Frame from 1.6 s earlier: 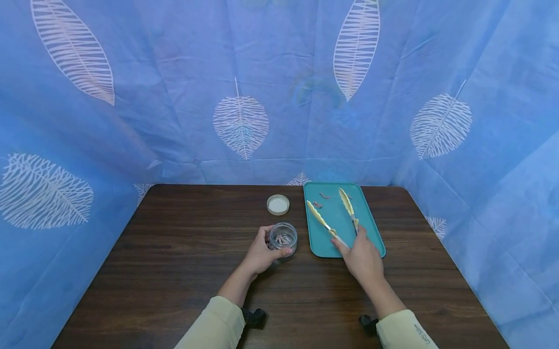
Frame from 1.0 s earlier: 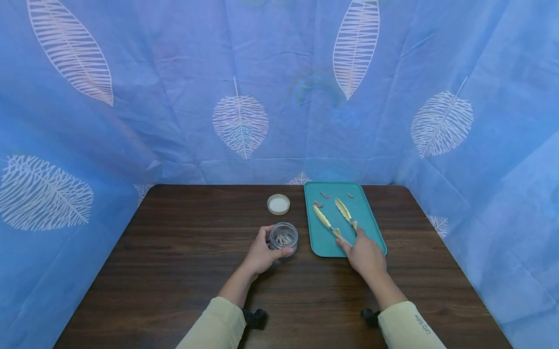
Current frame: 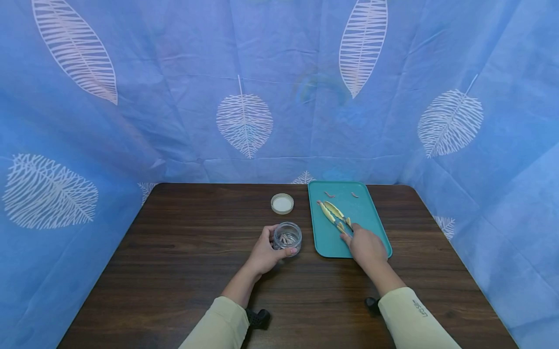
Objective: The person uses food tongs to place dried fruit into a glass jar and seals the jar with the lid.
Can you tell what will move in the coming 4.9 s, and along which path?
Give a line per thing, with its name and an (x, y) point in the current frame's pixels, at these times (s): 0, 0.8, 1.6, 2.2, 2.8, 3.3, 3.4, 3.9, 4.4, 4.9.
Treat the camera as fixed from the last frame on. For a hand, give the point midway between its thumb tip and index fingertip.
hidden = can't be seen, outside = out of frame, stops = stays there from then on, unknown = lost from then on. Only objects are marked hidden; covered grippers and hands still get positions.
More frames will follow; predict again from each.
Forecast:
yellow-tipped metal tongs: (344, 225) (345, 226) (340, 235) (332, 248) (324, 259) (330, 259) (331, 258) (339, 253) (352, 236) (354, 220)
dried fruit strip: (321, 203) (321, 202) (313, 205) (300, 214) (289, 225) hidden hidden hidden hidden hidden
right hand: (354, 231) (356, 232) (351, 244) (341, 256) (333, 266) (338, 265) (340, 264) (349, 258) (362, 242) (364, 226)

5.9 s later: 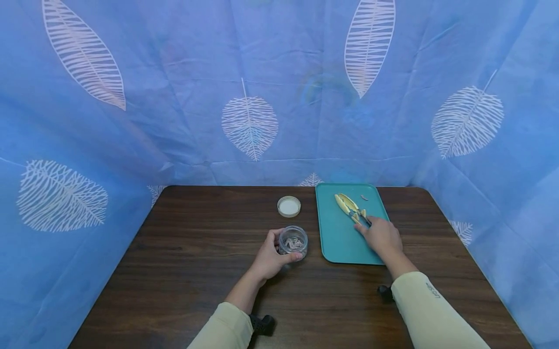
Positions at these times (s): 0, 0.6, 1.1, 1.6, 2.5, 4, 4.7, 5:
yellow-tipped metal tongs: (358, 214) (360, 216) (350, 221) (338, 233) (327, 255) (361, 226) (379, 218) (381, 219)
dried fruit strip: (337, 197) (338, 197) (325, 197) (306, 203) (291, 225) hidden hidden hidden
right hand: (369, 221) (371, 224) (360, 230) (347, 238) (336, 261) (370, 232) (390, 224) (392, 225)

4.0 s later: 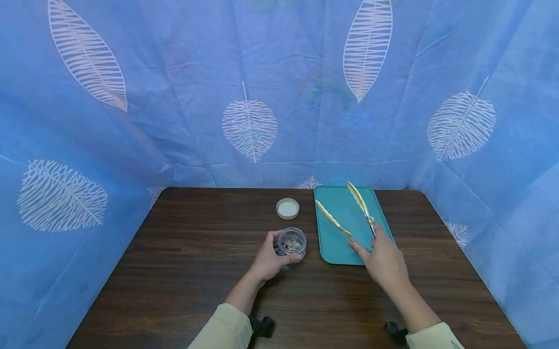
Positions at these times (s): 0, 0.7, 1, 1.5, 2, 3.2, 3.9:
yellow-tipped metal tongs: (359, 227) (376, 220) (379, 220) (378, 219) (379, 219) (359, 233) (340, 256)
short dried fruit piece: (362, 200) (362, 200) (362, 200) (362, 200) (360, 200) (332, 207) (305, 224)
right hand: (368, 233) (388, 226) (389, 227) (390, 226) (389, 227) (369, 242) (349, 263)

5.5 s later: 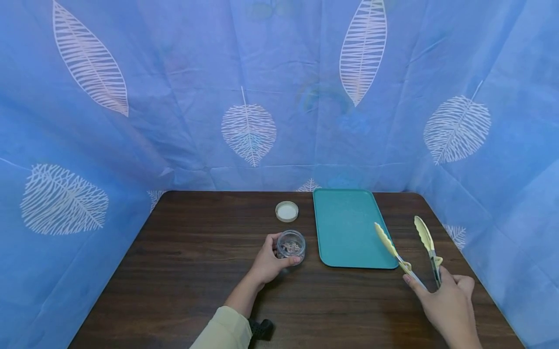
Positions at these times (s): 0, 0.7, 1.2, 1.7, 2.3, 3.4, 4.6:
yellow-tipped metal tongs: (420, 264) (450, 287) stops
right hand: (432, 272) (462, 304) (458, 307) (441, 274) (350, 254) (302, 243) (301, 245)

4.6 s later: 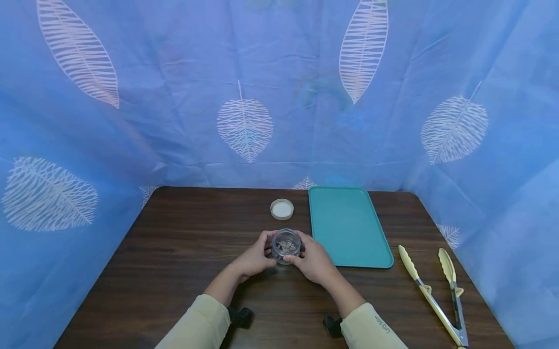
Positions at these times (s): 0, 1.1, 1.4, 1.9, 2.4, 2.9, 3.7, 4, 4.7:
white round jar lid: (281, 208) (281, 208) (283, 209) (283, 209) (278, 212) (270, 208) (260, 230) (261, 236) (275, 241)
left hand: (285, 247) (283, 210) (287, 208) (287, 210) (284, 212) (276, 208) (268, 226) (270, 233) (280, 235)

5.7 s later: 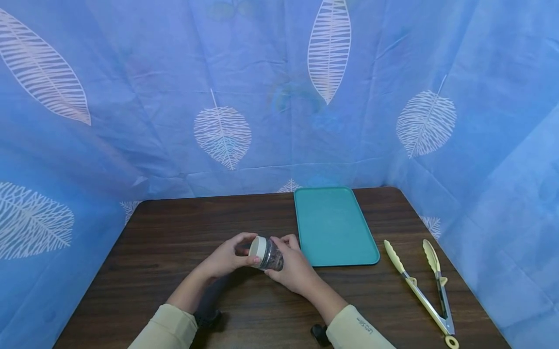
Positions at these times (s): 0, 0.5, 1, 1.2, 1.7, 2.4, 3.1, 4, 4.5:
left hand: (265, 246) (263, 249) (266, 249) (265, 251) (267, 253) (271, 248) (265, 243) (265, 246) (270, 257)

